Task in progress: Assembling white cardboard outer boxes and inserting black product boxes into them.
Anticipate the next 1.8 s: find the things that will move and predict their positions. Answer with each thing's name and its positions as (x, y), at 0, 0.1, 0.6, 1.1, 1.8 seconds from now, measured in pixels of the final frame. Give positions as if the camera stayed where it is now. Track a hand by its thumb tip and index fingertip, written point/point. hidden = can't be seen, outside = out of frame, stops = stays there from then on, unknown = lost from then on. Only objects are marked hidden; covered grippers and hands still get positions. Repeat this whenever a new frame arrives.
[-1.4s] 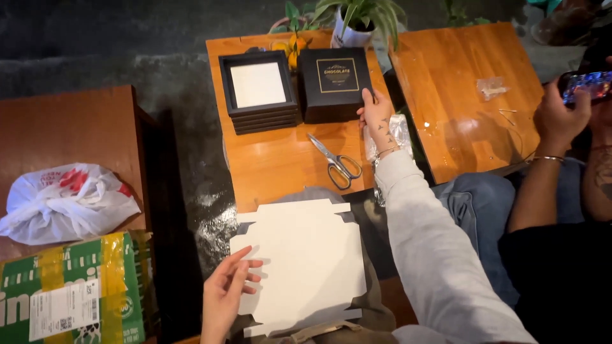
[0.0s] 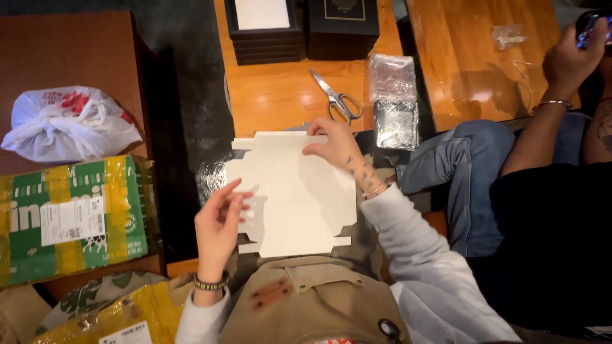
left hand: (240, 196)/(239, 181) (248, 182)/(241, 162) (279, 162)/(279, 155) (285, 184)/(283, 163) (292, 181)/(269, 160)
right hand: (300, 153)/(308, 138) (298, 155)/(306, 139) (298, 155)/(297, 151) (299, 183)/(283, 160) (304, 182)/(315, 154)

